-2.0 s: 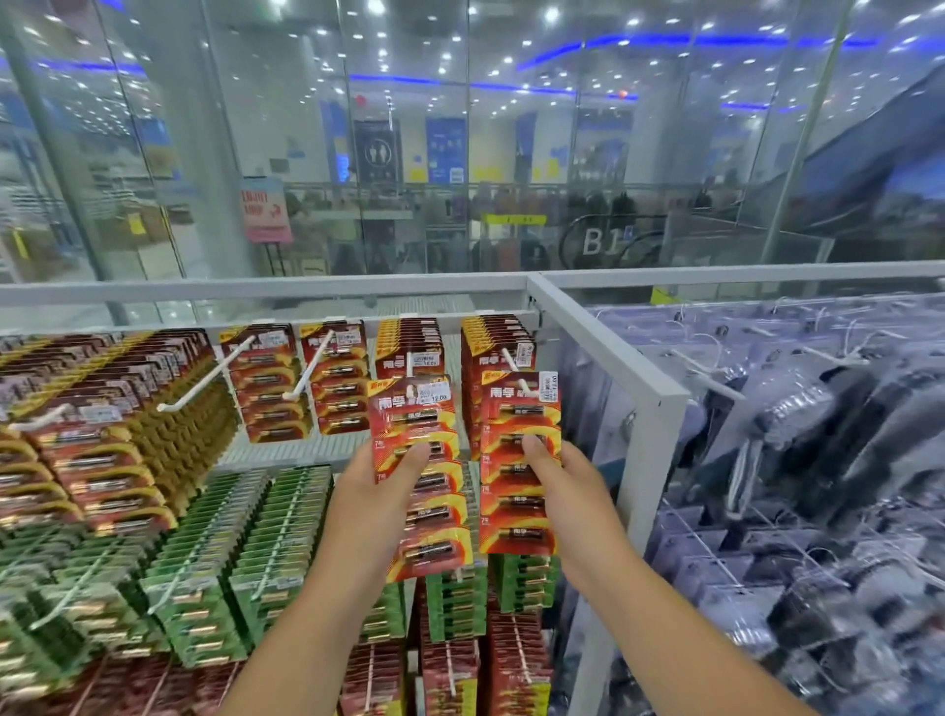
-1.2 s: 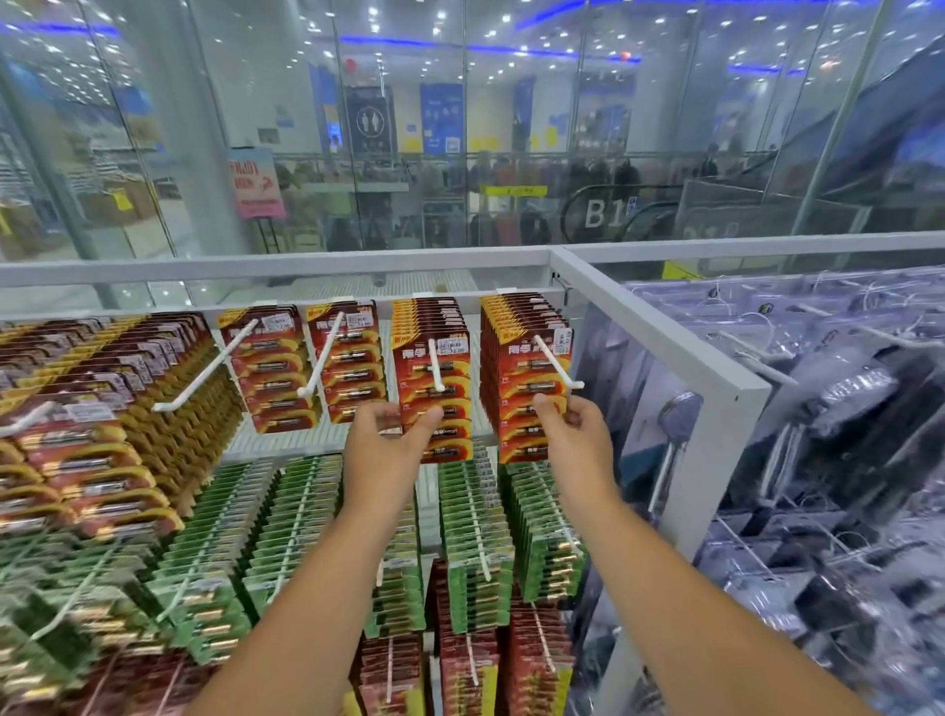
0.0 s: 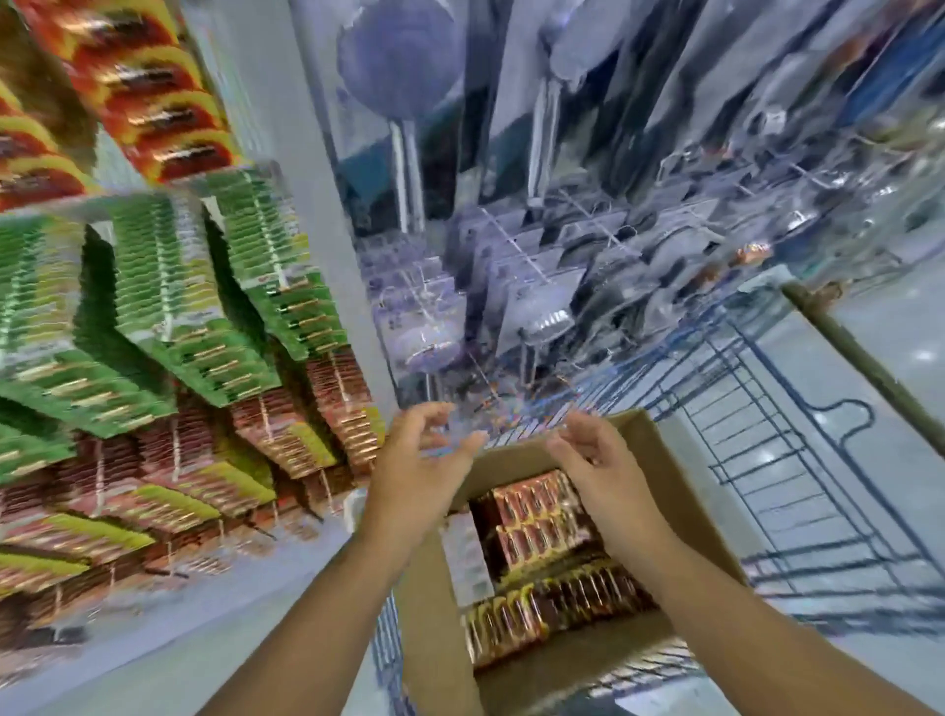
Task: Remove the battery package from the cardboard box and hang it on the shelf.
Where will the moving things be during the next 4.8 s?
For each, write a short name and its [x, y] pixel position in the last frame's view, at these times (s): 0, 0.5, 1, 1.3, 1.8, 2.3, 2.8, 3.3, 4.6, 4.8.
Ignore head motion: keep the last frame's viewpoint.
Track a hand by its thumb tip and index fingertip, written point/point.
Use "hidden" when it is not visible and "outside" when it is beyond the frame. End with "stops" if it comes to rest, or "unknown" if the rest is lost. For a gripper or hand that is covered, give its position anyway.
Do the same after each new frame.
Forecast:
red battery pack: [529, 499] [529, 499] [542, 494] [539, 496] [540, 516] [426, 469] outside outside outside outside
red battery pack: hidden [609, 487] [599, 490] [594, 491] [595, 503] [553, 445] [296, 386] [127, 177] [115, 61] [116, 53]
left hand: [478, 431]/[456, 413] [561, 497]/[540, 485] [552, 514]/[531, 484] [549, 519]/[524, 491] [552, 512]/[538, 502] [432, 464]/[432, 448] outside outside outside outside
right hand: [550, 441]/[558, 423] [610, 495]/[621, 499] [590, 512]/[627, 503] [580, 513]/[627, 507] [581, 501]/[585, 493] [542, 437]/[539, 428] [268, 360]/[269, 344] [54, 103]/[98, 120] [106, 27]/[118, 38] [108, 20]/[138, 42]

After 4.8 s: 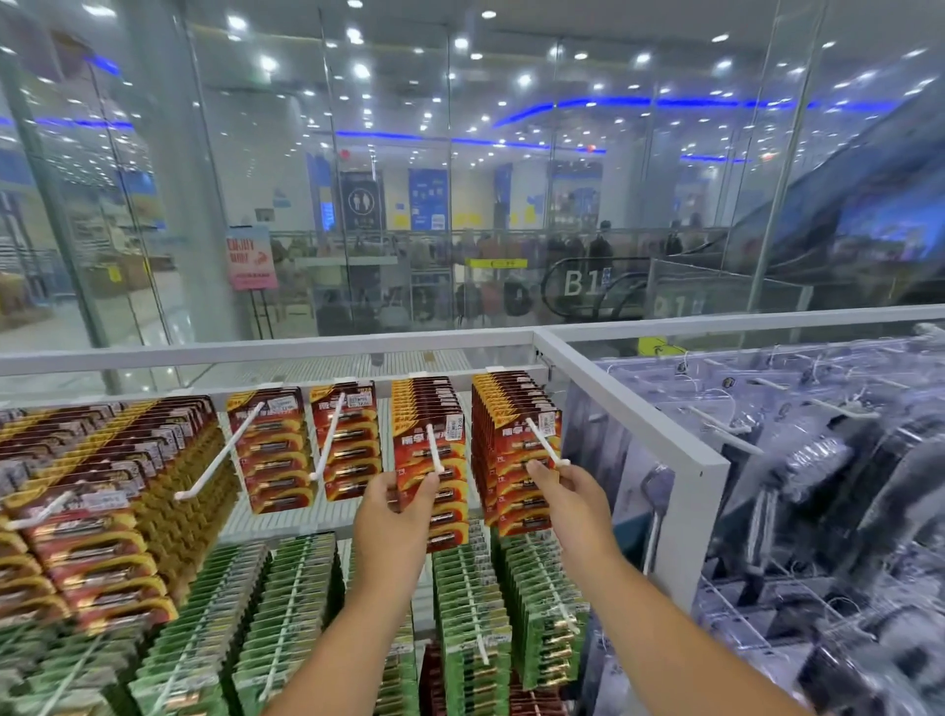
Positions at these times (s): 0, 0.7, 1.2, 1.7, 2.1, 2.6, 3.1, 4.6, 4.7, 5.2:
red battery pack: [431, 480] [423, 453] stops
red battery pack: [526, 472] [517, 449] stops
red battery pack: hidden hidden outside outside outside outside outside outside outside [474, 618]
red battery pack: hidden hidden hidden outside outside outside outside outside outside [619, 612]
left hand: [431, 466]/[406, 471] [466, 590]/[449, 564] outside outside outside outside outside outside/[625, 715] outside/[613, 701] [498, 583]/[492, 563]
right hand: [531, 459]/[534, 465] [557, 602]/[562, 575] outside outside outside outside outside outside/[739, 711] [753, 699]/[729, 695] [618, 574]/[595, 570]

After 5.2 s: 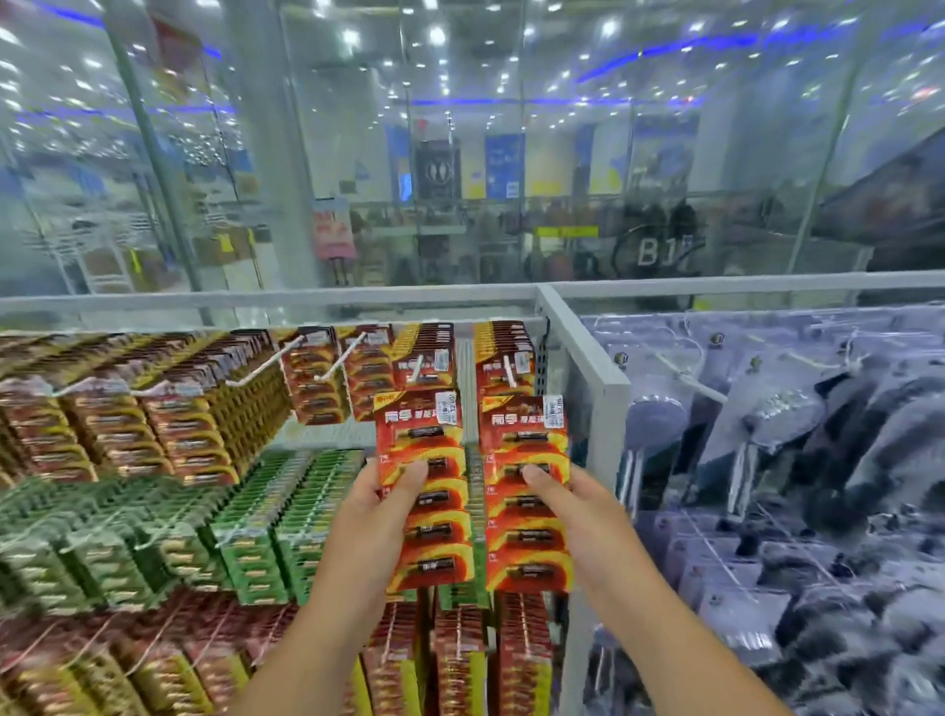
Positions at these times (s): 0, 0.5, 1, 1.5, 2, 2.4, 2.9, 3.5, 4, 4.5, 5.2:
red battery pack: [424, 489] [418, 459] [420, 444] [427, 412] stops
red battery pack: [527, 492] [509, 456] [510, 444] [508, 408] [504, 400] stops
left hand: [422, 450]/[427, 442] [407, 419]/[416, 420] [412, 411]/[421, 410] [417, 393]/[412, 395] [406, 430]/[388, 419] [457, 536]/[446, 514] outside/[617, 690] outside outside outside outside
right hand: [523, 460]/[514, 461] [509, 428]/[501, 428] [513, 418]/[509, 418] [511, 395]/[512, 399] [504, 426]/[523, 422] [506, 548]/[516, 538] outside outside outside outside outside

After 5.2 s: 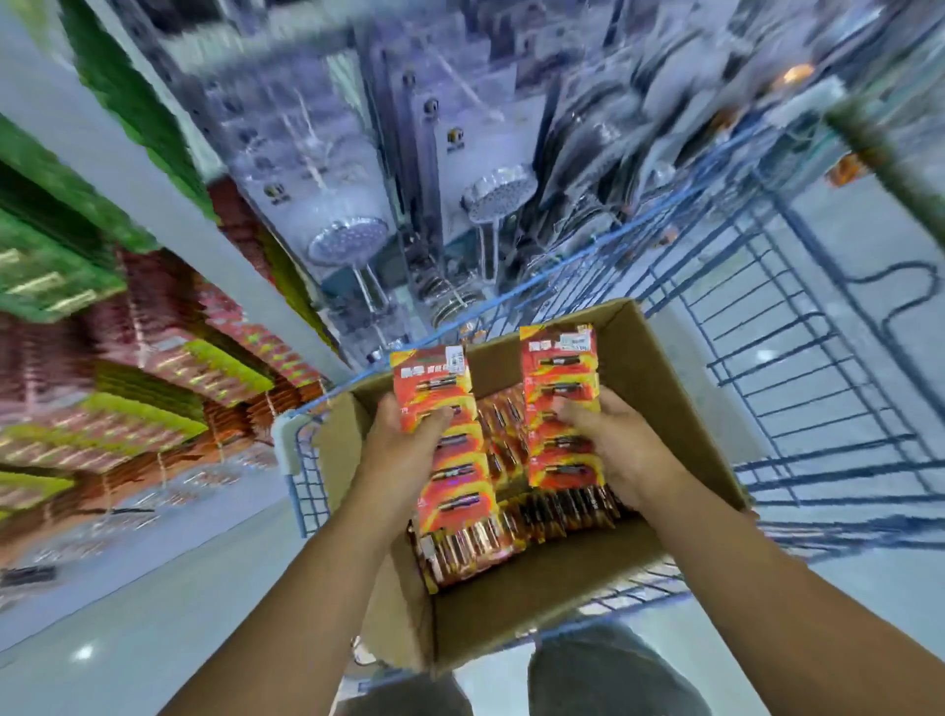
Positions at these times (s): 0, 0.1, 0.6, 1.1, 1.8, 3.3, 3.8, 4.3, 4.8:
red battery pack: [443, 438] [424, 419] [29, 409] hidden outside outside stops
red battery pack: [561, 407] [552, 395] [335, 315] hidden hidden outside stops
left hand: [448, 407]/[439, 392] [425, 391]/[419, 374] outside unknown
right hand: [549, 400]/[552, 387] [543, 382]/[540, 371] [295, 273]/[288, 268] unknown

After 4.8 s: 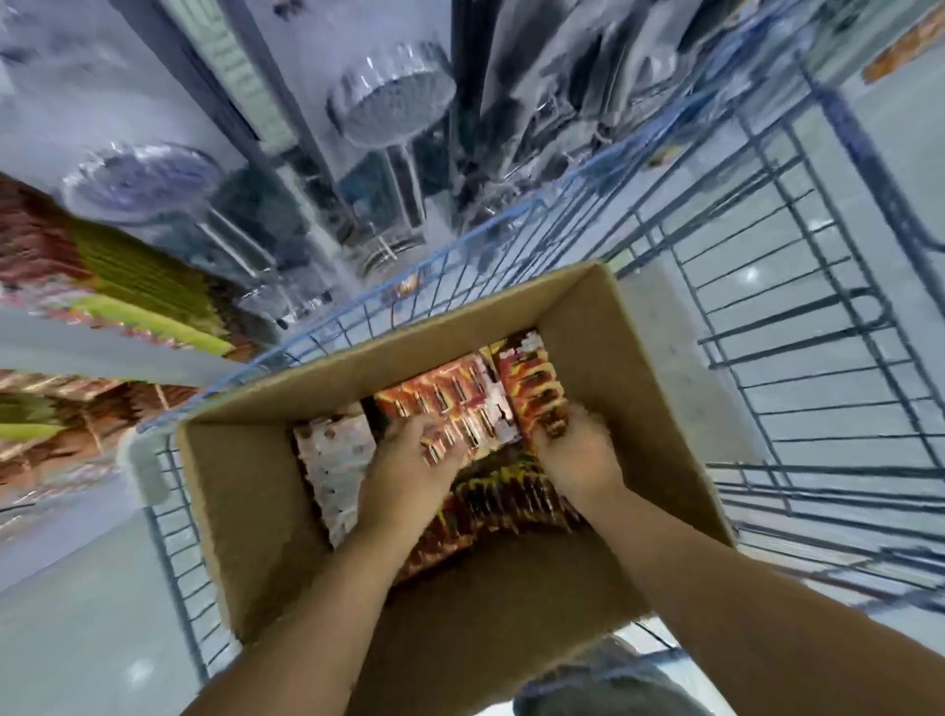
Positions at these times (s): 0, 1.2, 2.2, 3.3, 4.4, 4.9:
red battery pack: [458, 435] [427, 446] outside hidden hidden hidden
red battery pack: [533, 387] [511, 390] [256, 562] hidden hidden hidden
left hand: [463, 434]/[442, 417] [430, 429]/[419, 418] outside unknown
right hand: [540, 420]/[552, 418] [507, 412]/[540, 389] [217, 540]/[241, 474] unknown

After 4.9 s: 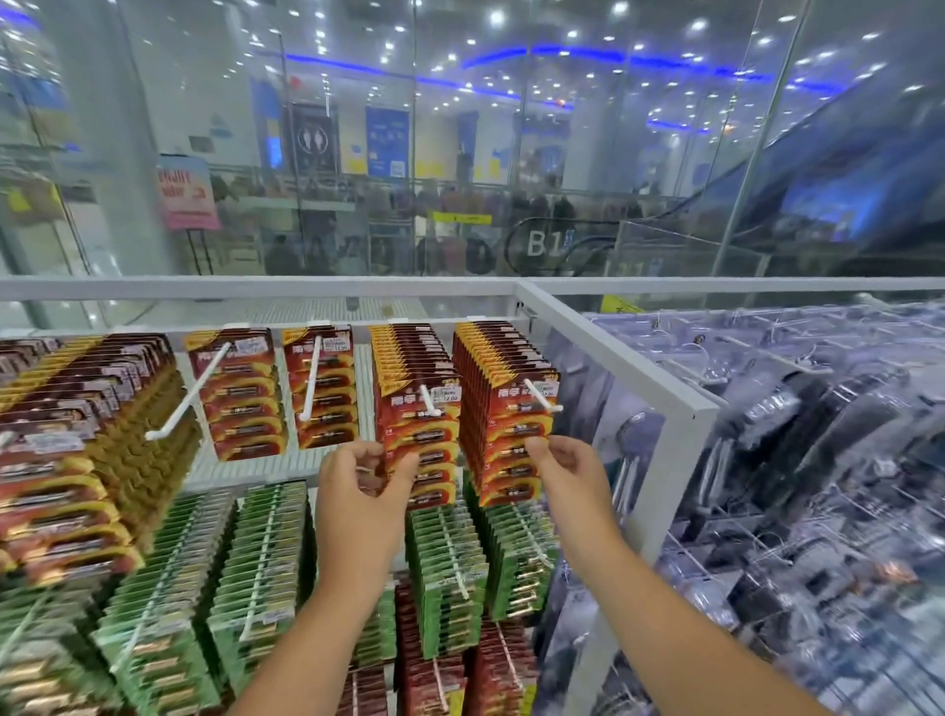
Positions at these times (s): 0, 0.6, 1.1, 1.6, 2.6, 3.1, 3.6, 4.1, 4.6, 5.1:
red battery pack: [517, 440] [483, 434] stops
red battery pack: hidden hidden outside outside outside outside outside outside outside [499, 596]
red battery pack: hidden hidden outside outside outside outside outside outside outside [633, 551]
left hand: [412, 449]/[384, 447] [518, 585]/[492, 568] outside outside outside outside outside outside outside [506, 539]/[478, 518]
right hand: [532, 434]/[543, 436] [600, 587]/[602, 563] outside outside outside outside outside outside outside [633, 503]/[607, 511]

